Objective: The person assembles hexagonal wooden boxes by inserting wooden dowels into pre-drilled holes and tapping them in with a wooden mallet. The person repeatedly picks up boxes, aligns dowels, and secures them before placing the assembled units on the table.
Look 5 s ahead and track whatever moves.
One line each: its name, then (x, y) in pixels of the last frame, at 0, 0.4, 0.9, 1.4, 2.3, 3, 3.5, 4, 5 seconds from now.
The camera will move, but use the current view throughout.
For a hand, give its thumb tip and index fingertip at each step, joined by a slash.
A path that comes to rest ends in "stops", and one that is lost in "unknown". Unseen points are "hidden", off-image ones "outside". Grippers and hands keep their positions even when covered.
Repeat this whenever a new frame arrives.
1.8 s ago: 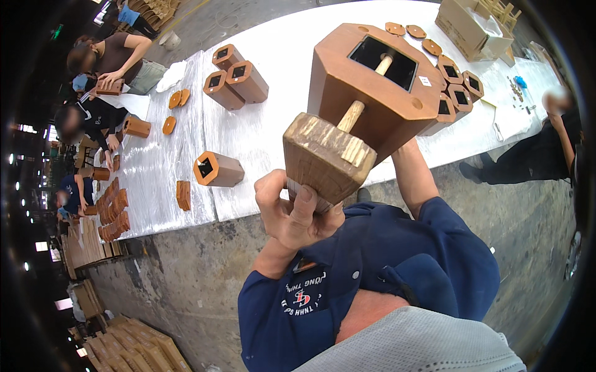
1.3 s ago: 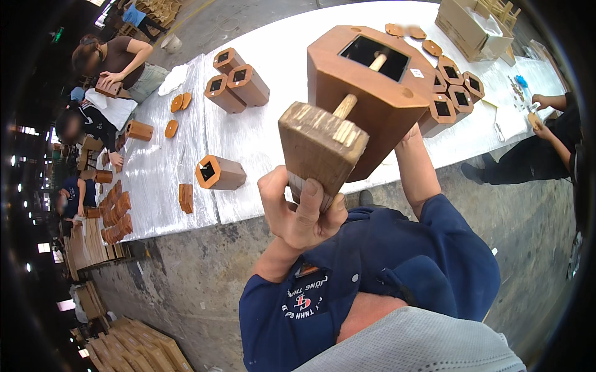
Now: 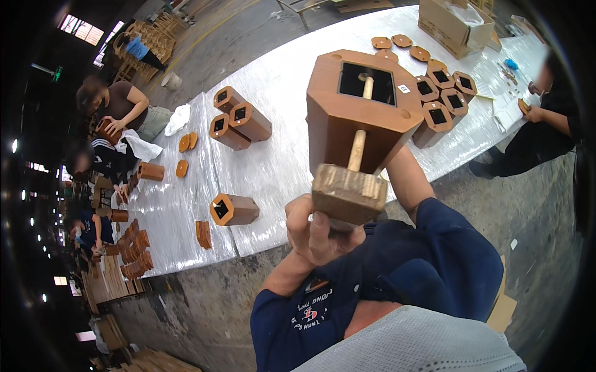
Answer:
brown faceted hollow wooden box: (361, 113) (345, 103) hidden hidden hidden hidden hidden hidden (331, 108)
wooden block with two dowels: (346, 195) (309, 161) hidden hidden hidden hidden (271, 131) (293, 117) (269, 128)
left hand: (363, 223)/(317, 206) (341, 199)/(288, 172) (281, 57)/(281, 30) (280, 26)/(285, 40) (300, 135)/(295, 110) unknown

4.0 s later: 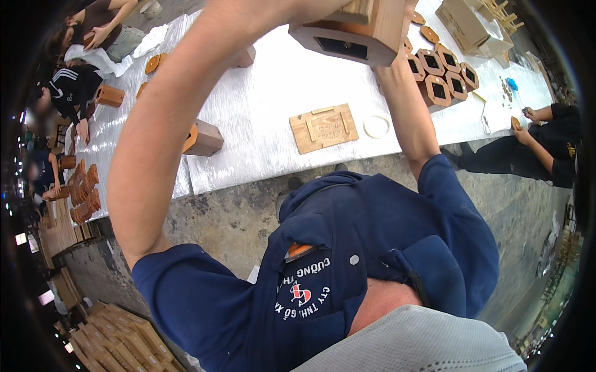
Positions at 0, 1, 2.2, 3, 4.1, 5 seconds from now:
wooden block with two dowels: (349, 11) outside (164, 107) outside (234, 235) (340, 164)
left hand: outside outside (74, 74)/(110, 20) unknown

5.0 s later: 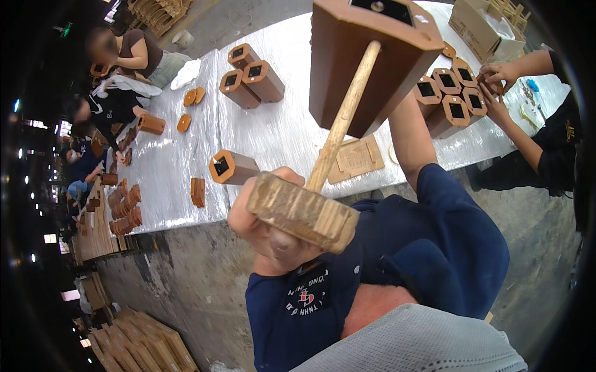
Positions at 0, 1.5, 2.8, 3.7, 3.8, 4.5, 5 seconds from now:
brown faceted hollow wooden box: hidden hidden (288, 123) (338, 60) (336, 59) (341, 69) (351, 69)
wooden block with two dowels: (303, 212) (189, 234) (275, 142) stops
left hand: (329, 214)/(232, 206) (196, 226)/(154, 227) (297, 168)/(276, 124) (345, 115)/(306, 54) (344, 114)/(307, 54) (351, 112)/(314, 67) (368, 111)/(320, 69)

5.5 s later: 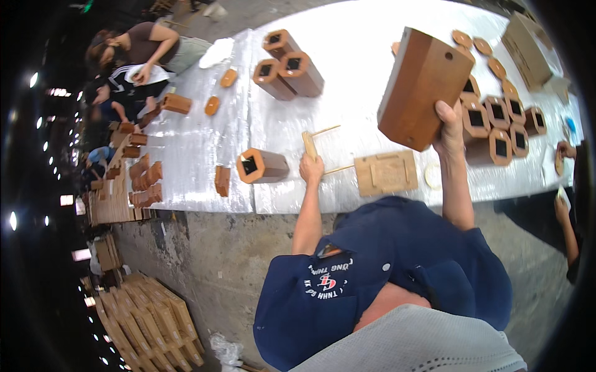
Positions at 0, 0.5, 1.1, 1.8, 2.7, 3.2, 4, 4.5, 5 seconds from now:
brown faceted hollow wooden box: (424, 88) (415, 59) (408, 57) (401, 48) (444, 99) (442, 93) (439, 73) (438, 73) (438, 66)
wooden block with two dowels: (311, 153) (266, 114) (320, 118) (358, 87) (399, 86) (256, 84) (299, 182) (326, 147) (357, 147)
left hand: (320, 156)/(306, 154) (296, 127)/(248, 101) (358, 146)/(277, 126) (369, 114)/(321, 79) (395, 134)/(355, 76) (250, 90)/(242, 71) (357, 206)/(258, 177) (368, 191)/(282, 158) (385, 191)/(316, 152)
right hand: (436, 101)/(427, 74) (425, 62)/(433, 35) (405, 69)/(431, 36) (379, 94)/(442, 40) (455, 163)/(448, 68) (451, 107)/(451, 55) (447, 81)/(453, 45) (453, 79)/(451, 46) (440, 73)/(451, 42)

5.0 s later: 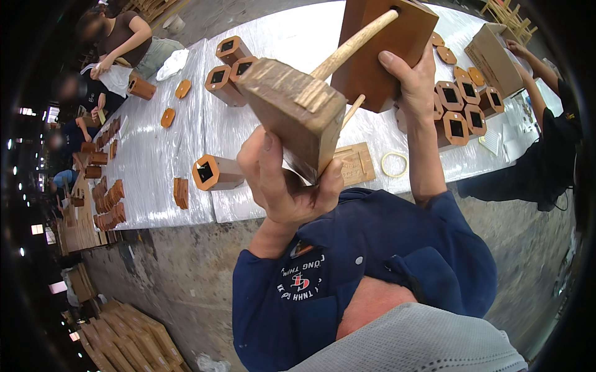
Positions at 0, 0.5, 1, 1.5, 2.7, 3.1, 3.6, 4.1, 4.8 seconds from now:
brown faceted hollow wooden box: (384, 48) (384, 37) (381, 38) (383, 69) (396, 104) (396, 116) (349, 68) (340, 70) (341, 74)
wooden block with two dowels: (298, 116) (354, 108) (364, 87) (369, 86) (304, 134) (307, 144) stops
left hand: (335, 167)/(258, 128) (364, 137)/(323, 110) (376, 117)/(347, 89) (372, 132)/(346, 89) (306, 152)/(300, 133) (304, 159)/(298, 141) (371, 146)/(301, 72) (313, 109)/(318, 59) (318, 111)/(320, 56)
right hand: (385, 53)/(397, 27) (362, 66)/(412, 22) (349, 93)/(428, 26) (417, 112)/(374, 44) (408, 116)/(376, 66) (404, 118)/(377, 69) (341, 81)/(376, 34) (350, 97)/(354, 42) (351, 96)/(358, 41)

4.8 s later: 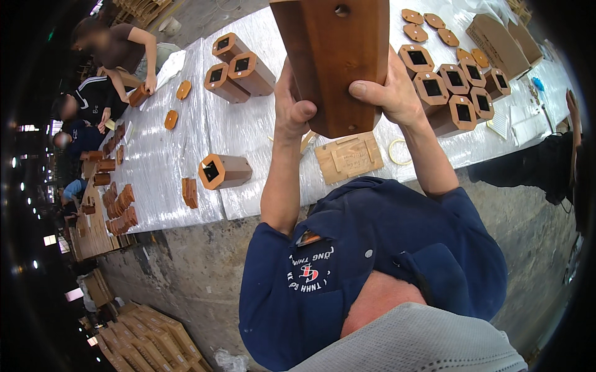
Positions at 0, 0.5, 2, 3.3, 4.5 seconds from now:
brown faceted hollow wooden box: (335, 65) (339, 62) (347, 70) (379, 100) (338, 127)
left hand: (313, 107)/(313, 48) (318, 101)/(319, 46) (350, 124)/(322, 61) (325, 126)/(314, 103) (345, 116)/(290, 75)
right hand: (347, 89)/(351, 29) (351, 85)/(355, 31) (367, 115)/(361, 45) (386, 87)/(349, 86) (360, 108)/(337, 119)

